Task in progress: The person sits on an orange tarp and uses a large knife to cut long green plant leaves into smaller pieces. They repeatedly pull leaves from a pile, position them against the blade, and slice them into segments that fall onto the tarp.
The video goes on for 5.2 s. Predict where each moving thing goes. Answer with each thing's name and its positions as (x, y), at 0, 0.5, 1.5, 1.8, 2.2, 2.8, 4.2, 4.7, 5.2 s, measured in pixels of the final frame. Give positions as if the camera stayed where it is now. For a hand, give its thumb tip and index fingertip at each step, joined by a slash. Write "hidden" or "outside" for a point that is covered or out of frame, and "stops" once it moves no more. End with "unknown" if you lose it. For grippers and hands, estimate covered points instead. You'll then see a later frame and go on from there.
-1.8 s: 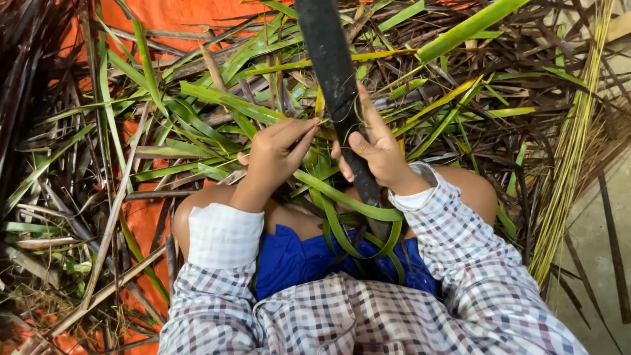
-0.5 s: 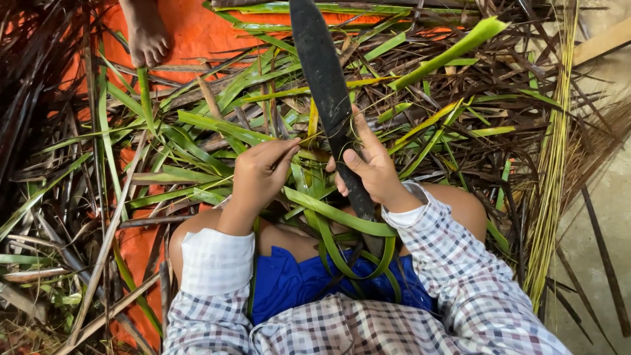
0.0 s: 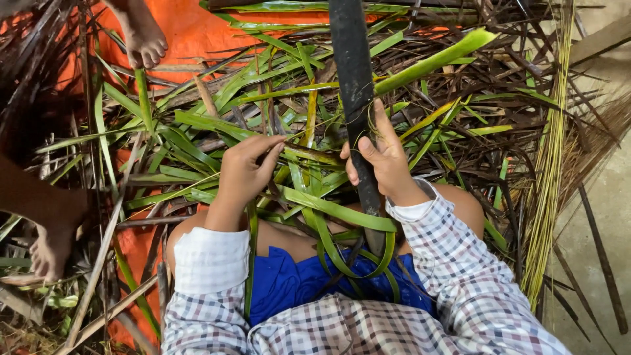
large dark knife: (358, 106) (324, 124) (289, 148) (303, 136) (306, 135) (309, 135) (332, 121) (316, 130) (290, 147)
green palm leaf with thin yellow midrib: (380, 89) (380, 89) (386, 88) (380, 86) (384, 89) (380, 93) (364, 101) (365, 107) (359, 100)
left hand: (279, 146)/(287, 138) (292, 146)/(296, 141) (289, 149)/(297, 146) (290, 150)/(297, 151) (291, 149)/(299, 150) (291, 149)/(297, 151) (275, 153)/(283, 151) (295, 151)/(296, 141) (292, 151)/(298, 151)
right hand: (362, 141)/(376, 98) (336, 161)/(339, 122) (314, 180)/(312, 135) (323, 171)/(322, 130) (326, 172)/(326, 129) (328, 172)/(331, 123) (344, 157)/(348, 111) (333, 168)/(326, 126) (316, 184)/(311, 138)

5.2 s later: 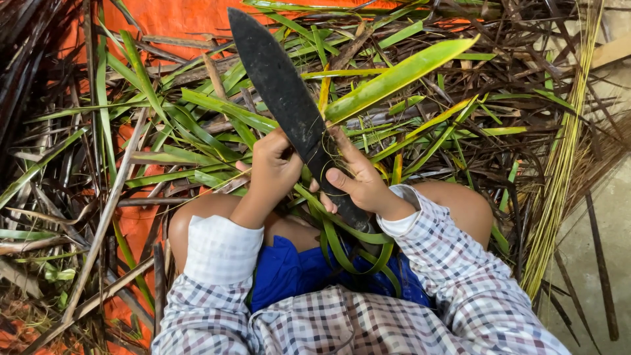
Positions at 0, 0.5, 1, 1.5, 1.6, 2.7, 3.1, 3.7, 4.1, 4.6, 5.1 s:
large dark knife: (306, 133) (303, 136) (338, 111) (422, 92) (415, 92) (297, 139) (303, 135) (386, 98) (398, 95) (295, 144) (317, 128)
green palm leaf with thin yellow midrib: (380, 89) (378, 100) (355, 97) (339, 89) (340, 87) (361, 102) (358, 102) (337, 91) (335, 90) (359, 102) (366, 102)
left hand: (305, 138)/(312, 138) (303, 141)/(309, 147) (294, 138)/(303, 133) (271, 128)/(277, 122) (277, 127)/(281, 121) (295, 136)/(294, 158) (289, 140)/(300, 135) (262, 132)/(268, 130) (271, 129)/(277, 127) (279, 137)/(289, 143) (288, 140)/(297, 141)
right hand: (329, 173)/(328, 125) (328, 173)/(321, 135) (349, 144)/(338, 131) (422, 104)/(419, 98) (414, 109)/(411, 100) (320, 164)/(304, 154) (324, 161)/(310, 150) (387, 116)/(382, 104) (396, 118)/(394, 104) (317, 167)/(304, 146) (336, 160)/(336, 111)

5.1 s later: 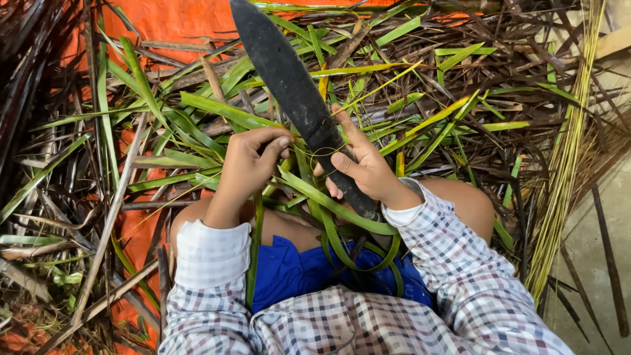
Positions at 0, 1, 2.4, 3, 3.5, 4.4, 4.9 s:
large dark knife: (314, 125) (357, 111) (341, 112) (381, 102) (405, 92) (376, 146) (376, 146)
green palm leaf with thin yellow midrib: (363, 98) (337, 113) (358, 98) (347, 102) (314, 84) (345, 97) (398, 137)
left hand: (285, 138)/(295, 139) (276, 137)/(287, 136) (282, 134)/(287, 129) (274, 135)/(280, 132) (240, 127)/(247, 121) (270, 128)/(282, 123) (317, 141)/(340, 133)
right hand: (334, 157)/(333, 107) (365, 139)/(376, 87) (352, 146)/(355, 97) (381, 128)/(398, 81) (405, 107)/(432, 64) (384, 126)/(395, 127) (476, 163)/(463, 162)

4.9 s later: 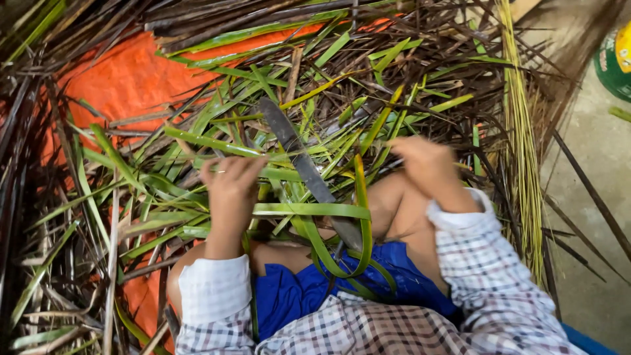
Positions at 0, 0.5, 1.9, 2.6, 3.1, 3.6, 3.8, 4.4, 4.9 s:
green palm leaf with thin yellow midrib: (330, 148) (535, 154) hidden hidden hidden hidden hidden hidden hidden
long green palm leaf: hidden hidden hidden (275, 76) (308, 12) (303, 27) (321, 16) (204, 7) (79, 57)
yellow-green palm leaf with brown end: hidden hidden hidden (305, 21) outside (290, 43) (298, 55) outside (274, 1)
left hand: (250, 175)/(266, 161) (227, 160)/(227, 155) (290, 120)/(261, 97) (244, 127)/(216, 90) (277, 132)/(263, 119) (277, 130)/(269, 114) (249, 128)/(248, 112) (212, 107)/(210, 100) (156, 125)/(149, 107)
right hand: (405, 151)/(393, 153) (545, 207)/(547, 207) (260, 34)/(271, 17) (300, 88)/(295, 67) (310, 68)/(308, 38) (291, 92)/(290, 75) (305, 74)/(310, 65) outside (341, 119)/(341, 114)

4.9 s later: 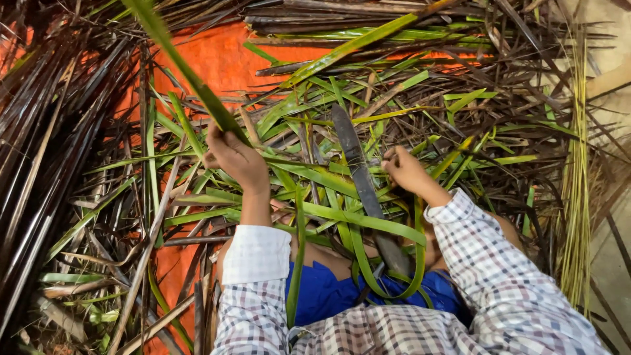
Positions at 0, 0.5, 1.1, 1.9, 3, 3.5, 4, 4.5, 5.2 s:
large dark knife: (365, 189) (365, 189) (361, 194) (372, 177) (325, 190) (330, 183) (335, 174) (337, 179) (329, 179)
long green palm leaf: (177, 61) (108, 78) (276, 71) (293, 90) (353, 84) (365, 94) (392, 106) (390, 111) (406, 123)
left hand: (222, 135)/(221, 117) (204, 158)/(195, 133) (290, 146)/(292, 131) (292, 146)/(302, 148) (312, 173)/(315, 175) (320, 175)/(328, 172) (325, 182)/(340, 176) (335, 178)/(344, 173) (338, 191)/(341, 200)
right hand: (384, 164)/(385, 159) (377, 192)/(388, 182) (368, 190)/(378, 184) (374, 177)/(375, 174) (344, 213)/(330, 204) (350, 205)/(335, 198) (354, 194)/(342, 187) (351, 197)/(349, 183) (342, 207)/(342, 171)

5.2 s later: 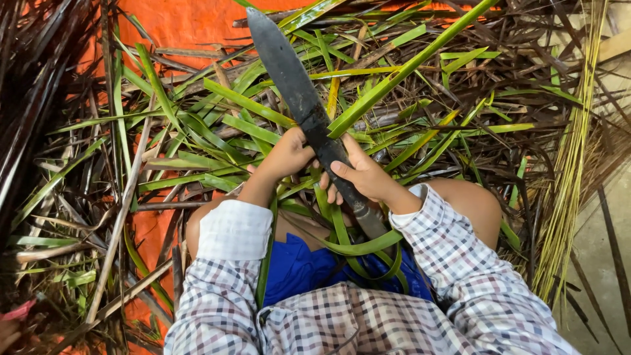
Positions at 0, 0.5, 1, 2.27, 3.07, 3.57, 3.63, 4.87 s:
large dark knife: (322, 138) (326, 135) (388, 101) (497, 66) (502, 57) (517, 68) (515, 69) (314, 130)
long green palm leaf: (404, 71) (409, 65) (447, 65) (395, 70) (254, 112) (87, 161) (88, 157) (401, 17)
left hand: (328, 147)/(330, 156) (320, 140)/(332, 141) (312, 146)/(320, 141) (199, 107)/(213, 103) (80, 158)/(92, 163) (56, 176)/(72, 170) (64, 175)/(79, 169) (316, 118)/(318, 100)
right hand: (331, 163)/(333, 126) (340, 155)/(347, 119) (390, 122)/(401, 89) (487, 76)/(515, 54) (490, 72)/(520, 50) (507, 73)/(549, 61) (506, 74)/(549, 62) (333, 159)/(324, 142)

